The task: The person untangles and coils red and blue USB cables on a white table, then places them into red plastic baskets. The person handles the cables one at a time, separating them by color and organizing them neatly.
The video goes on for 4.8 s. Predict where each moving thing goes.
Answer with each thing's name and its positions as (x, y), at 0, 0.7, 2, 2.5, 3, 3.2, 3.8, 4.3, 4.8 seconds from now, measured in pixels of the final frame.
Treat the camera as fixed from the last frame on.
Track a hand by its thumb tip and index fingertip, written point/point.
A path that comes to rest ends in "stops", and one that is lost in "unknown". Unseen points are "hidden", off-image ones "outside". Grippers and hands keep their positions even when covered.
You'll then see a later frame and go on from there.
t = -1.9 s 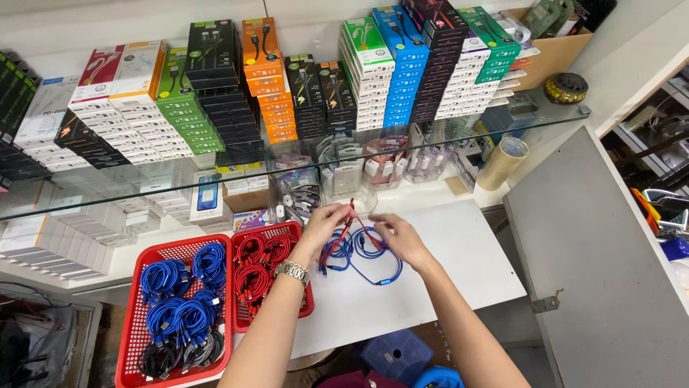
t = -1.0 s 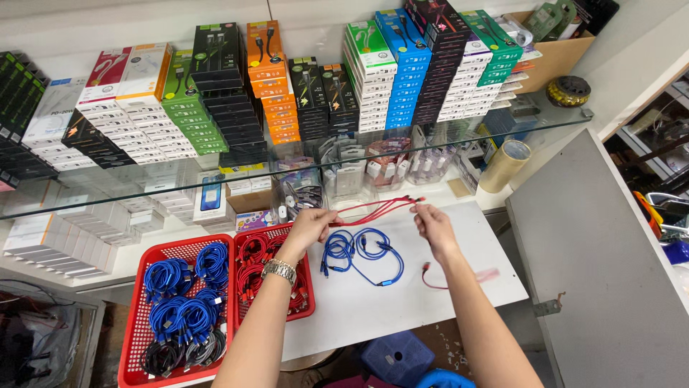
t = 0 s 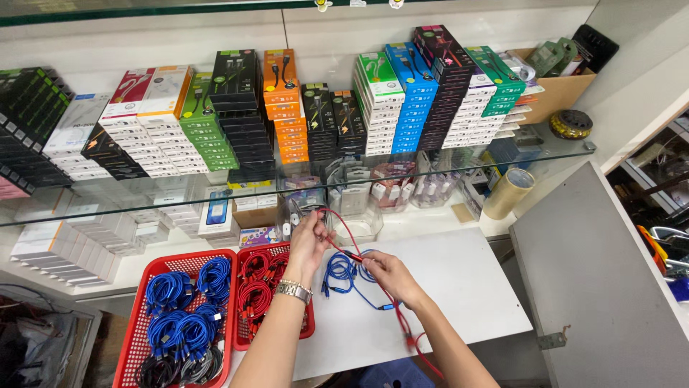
red USB cable: (356, 255) (366, 244) (303, 260) (334, 232) (340, 247) (345, 244) (354, 253) (338, 242) (323, 234)
left hand: (313, 214)/(320, 219) (304, 209)/(310, 221) (296, 206)/(306, 207) (320, 229)/(332, 237) (331, 243)/(331, 259) (332, 230)/(340, 242) (350, 259)/(337, 272) (332, 216)/(337, 231) (307, 207)/(316, 220)
right hand: (362, 262)/(361, 269) (373, 262)/(368, 276) (309, 269)/(300, 285) (354, 222)/(349, 225) (353, 243)/(350, 252) (361, 231)/(355, 238) (370, 248)/(367, 257) (358, 282)/(348, 266) (339, 257)/(336, 255)

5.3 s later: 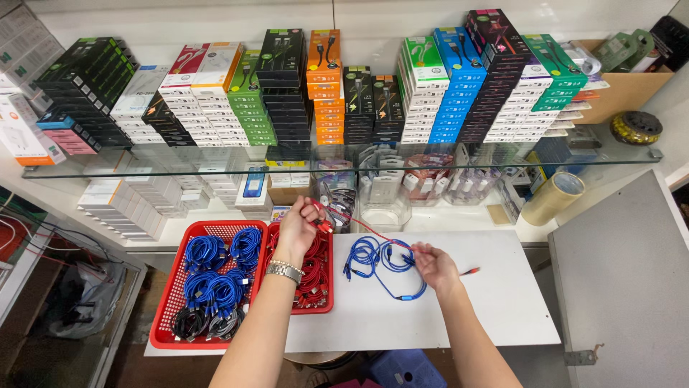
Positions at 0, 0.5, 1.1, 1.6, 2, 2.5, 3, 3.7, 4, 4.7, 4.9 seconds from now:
red USB cable: (328, 219) (355, 226) (357, 239) (331, 224) (352, 230) (321, 219) (342, 233) (356, 261) (351, 262) (308, 252) (308, 266)
left hand: (301, 194)/(307, 201) (350, 202)/(359, 215) (353, 221)/(360, 239) (348, 224)/(343, 235) (345, 216)/(349, 228) (328, 211)/(335, 214) (345, 220)/(351, 226) (353, 259)/(362, 251) (348, 258)/(359, 253) (307, 254)/(297, 241) (296, 264)/(295, 255)
right hand: (432, 246)/(422, 245) (357, 232)/(346, 225) (381, 221)/(379, 225) (361, 247)/(356, 251) (375, 237)/(367, 236) (341, 244)/(332, 243) (348, 235)/(352, 226) (363, 255)/(356, 251) (361, 258)/(352, 252) (318, 249)/(320, 242) (315, 258)/(318, 250)

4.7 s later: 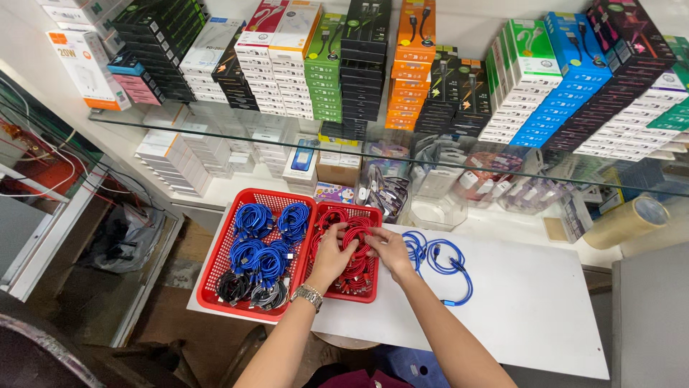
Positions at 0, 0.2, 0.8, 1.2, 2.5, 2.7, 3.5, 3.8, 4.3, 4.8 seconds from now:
red USB cable: (356, 239) (353, 253) (355, 255) (355, 255) (355, 255) (355, 255) (355, 255) (355, 255) (355, 255) hidden
blue USB cable: (413, 246) (413, 246) (420, 232) (432, 236) (451, 206) (406, 194) (421, 219) (450, 227) (446, 237) (438, 225)
left hand: (354, 241)/(346, 226) (341, 249)/(341, 239) (396, 240)/(395, 239) (403, 250)/(403, 244) (414, 179)/(427, 192) (330, 155)/(348, 160) (372, 177)/(382, 179) (436, 224)/(432, 226) (426, 209)/(426, 212) (398, 197)/(403, 202)
right hand: (365, 237)/(366, 228) (358, 244)/(361, 236) (414, 263)/(422, 261) (414, 260)/(422, 258) (430, 232)/(425, 232) (460, 239)/(457, 242) (449, 256)/(445, 265) (451, 229)/(447, 242) (421, 245)/(416, 242) (461, 264)/(462, 263)

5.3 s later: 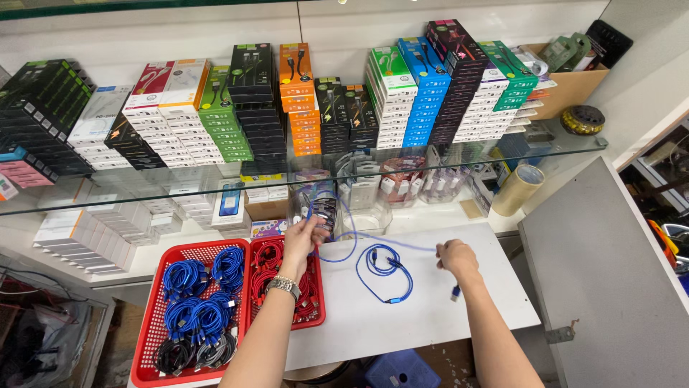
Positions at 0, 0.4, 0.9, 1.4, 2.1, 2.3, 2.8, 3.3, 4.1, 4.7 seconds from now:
blue USB cable: (340, 228) (351, 246) (334, 236) (320, 224) (334, 234) (333, 228) (332, 260) (330, 230) (338, 255) (331, 238)
left hand: (315, 217)/(324, 223) (336, 221)/(345, 229) (332, 219)/(343, 234) (298, 210)/(309, 212) (327, 227)/(337, 240) (320, 206)/(331, 207) (347, 239)/(348, 257) (309, 212)/(317, 217) (344, 229)/(347, 243) (321, 228)/(325, 244)
right hand: (435, 245)/(438, 249) (370, 236)/(368, 242) (362, 236)/(367, 212) (350, 232)/(344, 231) (364, 213)/(358, 217) (338, 251)/(330, 258) (355, 242)/(354, 250) (358, 250)/(354, 255) (348, 239)/(345, 231) (398, 215)/(389, 222)

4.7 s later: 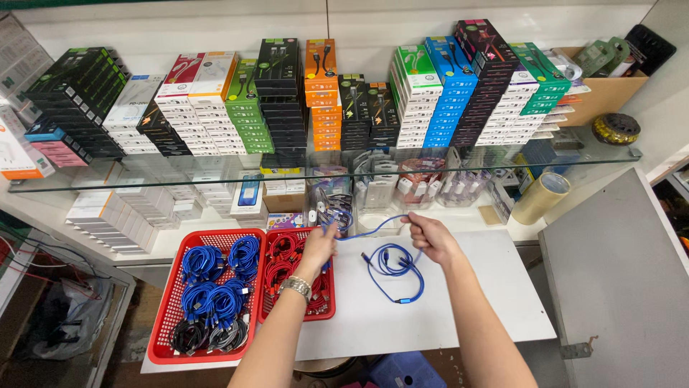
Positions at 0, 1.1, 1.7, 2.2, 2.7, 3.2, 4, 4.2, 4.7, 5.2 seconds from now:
blue USB cable: (344, 234) (347, 238) (336, 220) (358, 237) (360, 236) (346, 216) (343, 218) (337, 220) (358, 242) (369, 243)
left hand: (335, 224)/(339, 239) (352, 225)/(354, 246) (338, 210)/(346, 210) (355, 226)/(363, 239) (353, 228)/(353, 245) (351, 210)/(358, 209) (347, 211)/(352, 215) (349, 222)/(341, 226) (360, 226)/(361, 239) (370, 229)/(375, 232)
right hand: (413, 215)/(404, 222) (353, 245)/(349, 228) (337, 268)/(329, 277) (389, 219)/(382, 223) (377, 233)/(370, 241) (351, 255)/(341, 261) (339, 265)/(335, 272) (349, 257)/(347, 252) (369, 242)/(366, 227) (379, 240)/(372, 232)

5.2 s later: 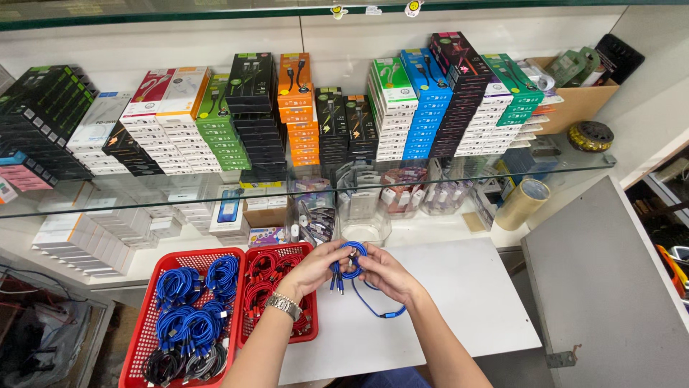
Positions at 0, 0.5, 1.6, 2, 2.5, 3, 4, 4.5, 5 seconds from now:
blue USB cable: (349, 261) (353, 266) (346, 270) (341, 273) (324, 263) (265, 266) (190, 284) (199, 317) (196, 314)
left hand: (349, 248)/(355, 250) (352, 253)/(360, 256) (353, 263)/(354, 257) (345, 266)/(338, 256) (315, 265)/(316, 252) (257, 270)/(255, 261) (185, 289)/(179, 287) (197, 328)/(188, 326) (246, 277)/(243, 272)
right hand: (359, 258)/(352, 249) (357, 262)/(355, 260) (363, 261)/(352, 263) (358, 253)/(355, 258) (338, 253)/(336, 250) (285, 256)/(284, 255) (213, 272)/(213, 274) (217, 305)/(221, 302) (254, 277)/(255, 273)

